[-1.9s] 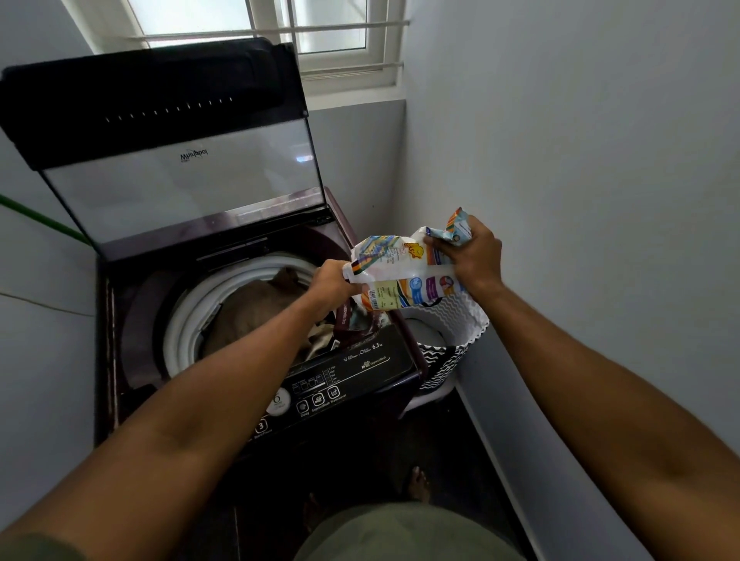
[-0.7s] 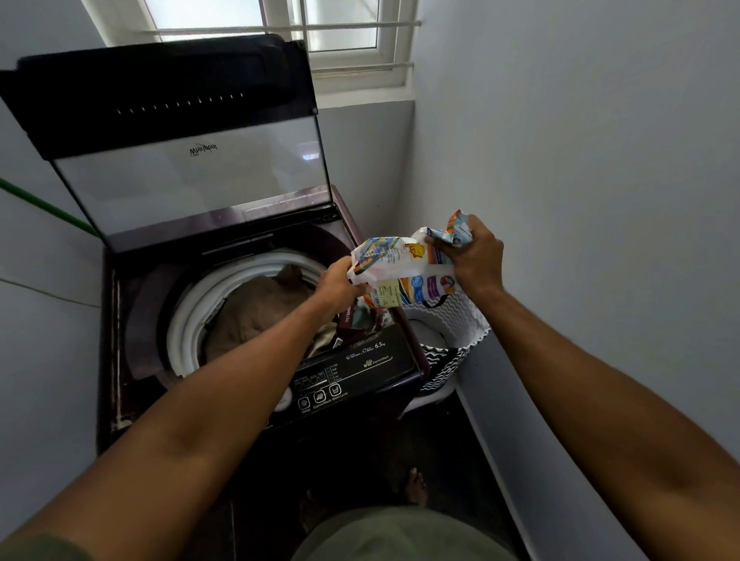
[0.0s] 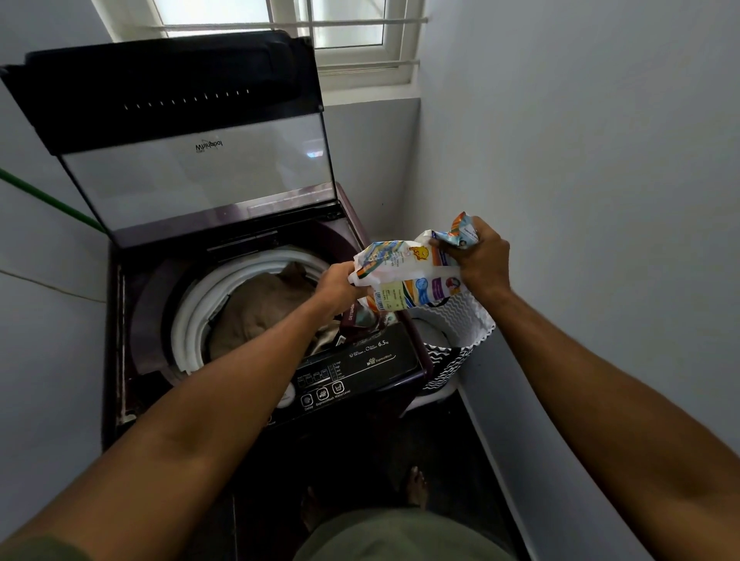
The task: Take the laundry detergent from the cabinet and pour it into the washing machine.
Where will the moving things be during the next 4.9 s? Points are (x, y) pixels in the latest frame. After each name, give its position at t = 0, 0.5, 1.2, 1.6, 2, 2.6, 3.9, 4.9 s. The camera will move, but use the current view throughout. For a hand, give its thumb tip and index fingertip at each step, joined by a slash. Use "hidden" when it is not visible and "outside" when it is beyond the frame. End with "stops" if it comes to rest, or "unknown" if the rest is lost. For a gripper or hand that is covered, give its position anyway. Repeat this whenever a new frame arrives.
colorful detergent packet: (410, 273) (410, 271) (415, 267) (414, 267) (421, 265) (428, 266) (385, 256) (407, 259)
left hand: (374, 292)/(372, 280) (371, 290)/(370, 283) (374, 285)/(372, 280) (372, 285)/(371, 274) (377, 280)/(374, 278) (386, 256)/(381, 250) (385, 214)/(378, 217) (380, 237)/(371, 237)
right hand: (433, 239)/(453, 238) (433, 235)/(452, 236) (439, 231)/(459, 234) (438, 232)/(457, 233) (448, 234)/(466, 242) (467, 251)/(473, 259) (396, 232)/(408, 208) (448, 223)/(444, 230)

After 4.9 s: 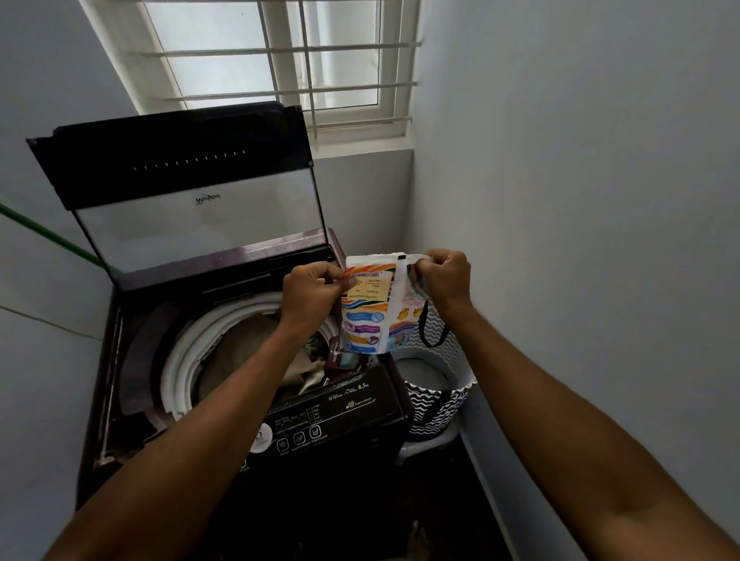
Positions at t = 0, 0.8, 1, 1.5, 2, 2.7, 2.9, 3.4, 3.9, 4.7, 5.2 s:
colorful detergent packet: (382, 303) (385, 302) (383, 300) (377, 303) (382, 302) (360, 294) (346, 270) (171, 105) hidden hidden hidden
left hand: (354, 282)/(346, 282) (361, 283)/(358, 278) (358, 279)/(355, 278) (351, 287)/(347, 283) (362, 312)/(355, 299) (348, 316)/(342, 302) (332, 294)/(320, 273) (143, 161)/(81, 117) unknown
right hand: (422, 268)/(416, 275) (410, 278)/(414, 282) (405, 276)/(411, 282) (395, 325)/(391, 307) (382, 342)/(374, 321) (378, 345)/(376, 314) (359, 324)/(360, 295) (202, 199)/(203, 166) outside unknown

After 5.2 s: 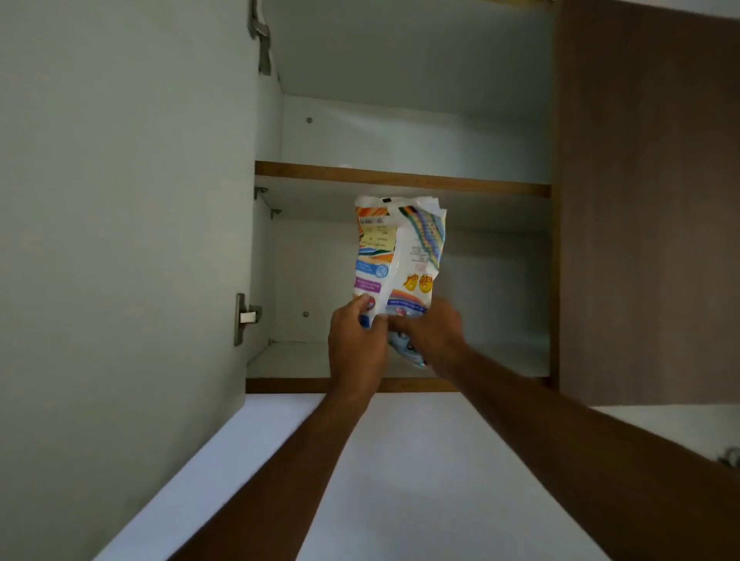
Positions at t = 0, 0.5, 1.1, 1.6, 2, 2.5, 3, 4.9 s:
colorful detergent packet: (397, 273) (327, 277) (286, 282) (287, 285) (286, 286) (289, 287) (285, 287) hidden
left hand: (380, 310)/(369, 294) (334, 303)/(326, 303) (301, 308)/(281, 305) (298, 316)/(276, 304) (294, 320)/(277, 317) (309, 315)/(282, 311) (327, 322)/(285, 318) unknown
right hand: (384, 316)/(395, 308) (330, 310)/(341, 312) (285, 348)/(295, 321) (284, 339)/(299, 314) (285, 346)/(298, 329) (309, 350)/(313, 347) (361, 309)/(367, 334) unknown

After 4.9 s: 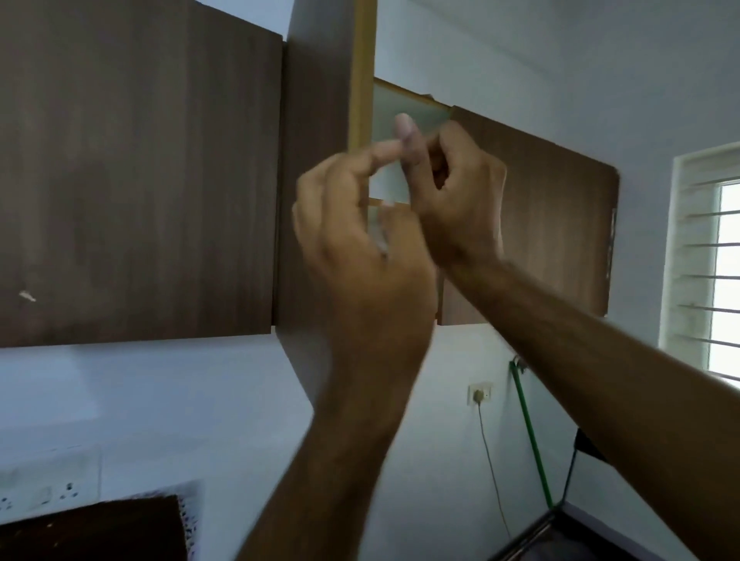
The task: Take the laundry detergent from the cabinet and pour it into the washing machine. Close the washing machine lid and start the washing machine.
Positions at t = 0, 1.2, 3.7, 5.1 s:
wooden cabinet door: (324, 162) (375, 194) (352, 242) (508, 299)
left hand: (389, 201)/(397, 151) (505, 227)/(502, 206) (447, 273)/(448, 265) (646, 409)/(660, 405)
right hand: (399, 131)/(412, 172) (510, 214)/(496, 214) (453, 277)/(455, 270) (709, 421)/(708, 415)

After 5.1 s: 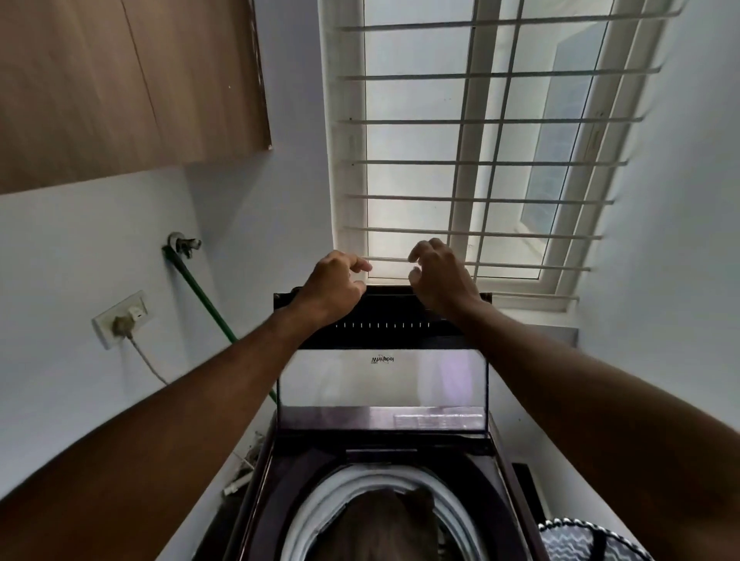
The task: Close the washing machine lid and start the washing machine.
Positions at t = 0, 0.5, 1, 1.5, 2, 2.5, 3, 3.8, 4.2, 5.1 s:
washing machine lid: (383, 350) (383, 350) (384, 347) (382, 350) (383, 361) (380, 376) (380, 401) (388, 462) (382, 500) (384, 519)
left hand: (356, 281)/(369, 268) (371, 282)/(378, 270) (377, 287)/(370, 274) (370, 289)/(369, 288) (366, 300)/(369, 298) (365, 321)/(365, 320) (370, 361)/(372, 356) (382, 497)/(369, 457) (374, 537)/(355, 520) outside
right hand: (417, 268)/(413, 260) (409, 272)/(406, 263) (387, 287)/(393, 288) (383, 291)/(392, 287) (384, 304)/(394, 295) (389, 321)/(398, 312) (384, 377)/(395, 364) (386, 517)/(378, 476) outside/(394, 553) outside

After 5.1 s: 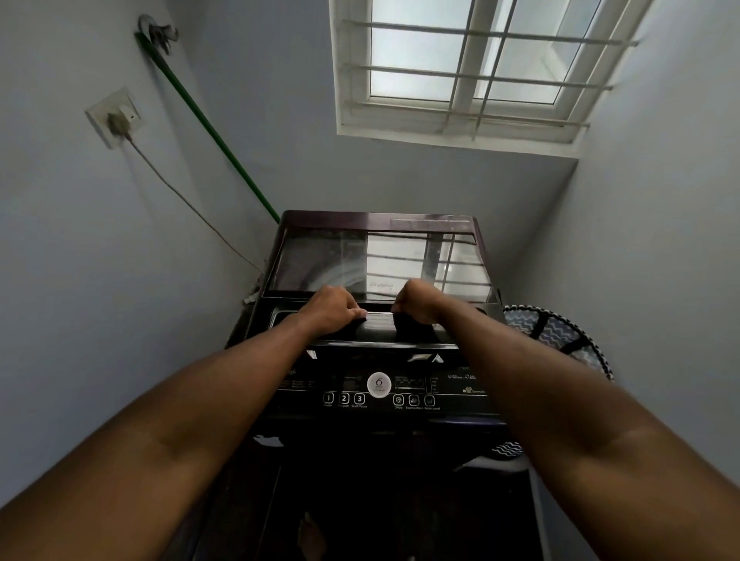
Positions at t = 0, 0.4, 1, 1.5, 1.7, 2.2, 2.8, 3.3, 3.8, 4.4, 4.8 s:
left hand: (365, 315)/(358, 317) (357, 321)/(354, 319) (359, 331)/(357, 326) (357, 337)/(357, 325) (348, 313)/(350, 314) (291, 220)/(289, 205) (181, 137)/(190, 129) (120, 119)/(119, 105) (112, 119)/(108, 94) (118, 116)/(118, 94) (119, 117)/(117, 94)
right hand: (396, 310)/(400, 315) (396, 320)/(396, 319) (399, 333)/(395, 323) (391, 333)/(392, 325) (370, 312)/(381, 318) (316, 220)/(326, 227) (223, 108)/(236, 122) (171, 111)/(172, 107) (147, 123)/(145, 110) (134, 140)/(137, 120) (129, 130)/(134, 118)

